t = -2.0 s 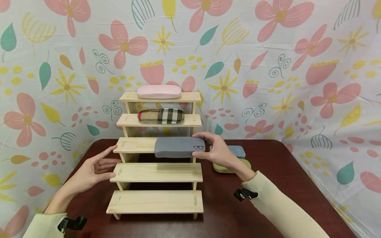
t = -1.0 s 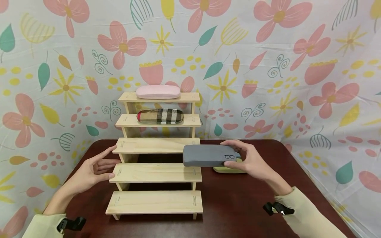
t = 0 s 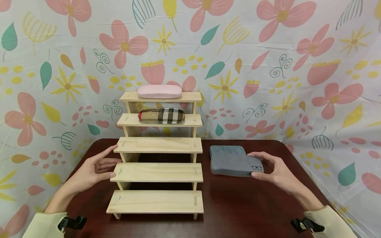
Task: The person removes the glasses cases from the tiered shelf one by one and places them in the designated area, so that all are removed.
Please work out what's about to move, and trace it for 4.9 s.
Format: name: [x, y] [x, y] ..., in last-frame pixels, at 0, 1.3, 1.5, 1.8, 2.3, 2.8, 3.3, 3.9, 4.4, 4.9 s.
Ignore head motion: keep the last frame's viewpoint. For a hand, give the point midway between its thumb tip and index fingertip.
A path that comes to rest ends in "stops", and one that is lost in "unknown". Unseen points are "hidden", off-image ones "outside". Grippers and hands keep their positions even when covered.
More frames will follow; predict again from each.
gray glasses case with glasses logo: [237, 165] [238, 181] stops
right hand: [257, 164] [257, 178] stops

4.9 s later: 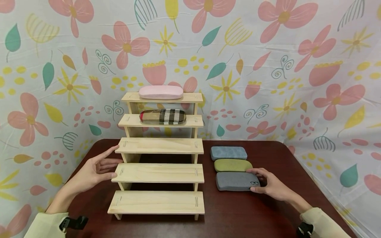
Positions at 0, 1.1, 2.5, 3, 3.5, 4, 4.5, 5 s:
plaid glasses case: [163, 117] [163, 117] [163, 117] [163, 117] [166, 117] [167, 118] [167, 118] [171, 120]
right hand: [255, 179] [247, 156] [186, 115] [183, 116] [184, 116] [183, 116] [184, 117] [187, 118]

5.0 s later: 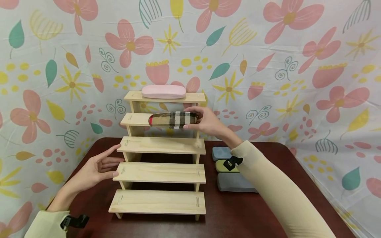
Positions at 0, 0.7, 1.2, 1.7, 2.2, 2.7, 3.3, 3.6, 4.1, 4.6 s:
plaid glasses case: [173, 120] [185, 124] [196, 132] [206, 142] [219, 154] [230, 166] [242, 183] [245, 192] [246, 198] [246, 201]
right hand: [190, 118] [203, 123] [215, 131] [226, 142] [238, 154] [250, 166] [261, 183] [264, 190] [265, 195] [264, 197]

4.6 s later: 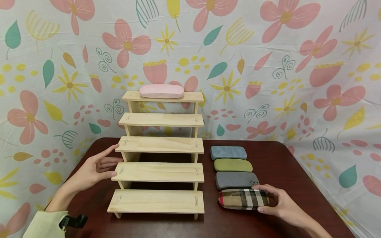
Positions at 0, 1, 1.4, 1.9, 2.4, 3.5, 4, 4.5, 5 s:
right hand: [262, 196] [261, 197] [261, 198] [261, 197] [261, 197] [263, 197] [264, 185] [248, 158] [228, 133]

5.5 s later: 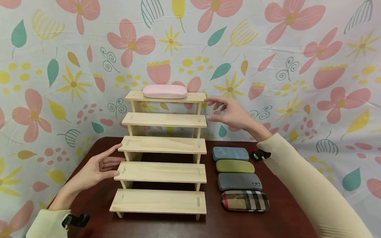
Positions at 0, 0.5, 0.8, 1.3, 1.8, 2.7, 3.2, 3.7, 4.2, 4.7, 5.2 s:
pink glasses case: [165, 91] [165, 91] [165, 91] [165, 92] [171, 92] [176, 94] [181, 98] [189, 104] [199, 112] [211, 125] [226, 136]
right hand: [212, 109] [194, 93] [187, 91] [180, 91] [188, 92] [192, 94] [199, 99] [208, 103] [218, 113] [231, 126] [246, 137]

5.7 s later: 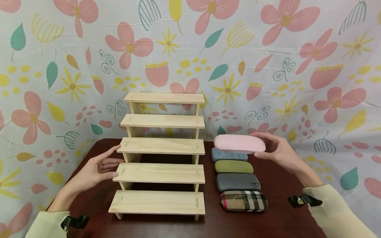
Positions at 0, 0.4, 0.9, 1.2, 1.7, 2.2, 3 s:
pink glasses case: [240, 143] [253, 151] [267, 161] [274, 166] [282, 173] [281, 178] [280, 178]
right hand: [259, 144] [272, 152] [286, 161] [292, 165] [299, 172] [299, 177] [297, 177]

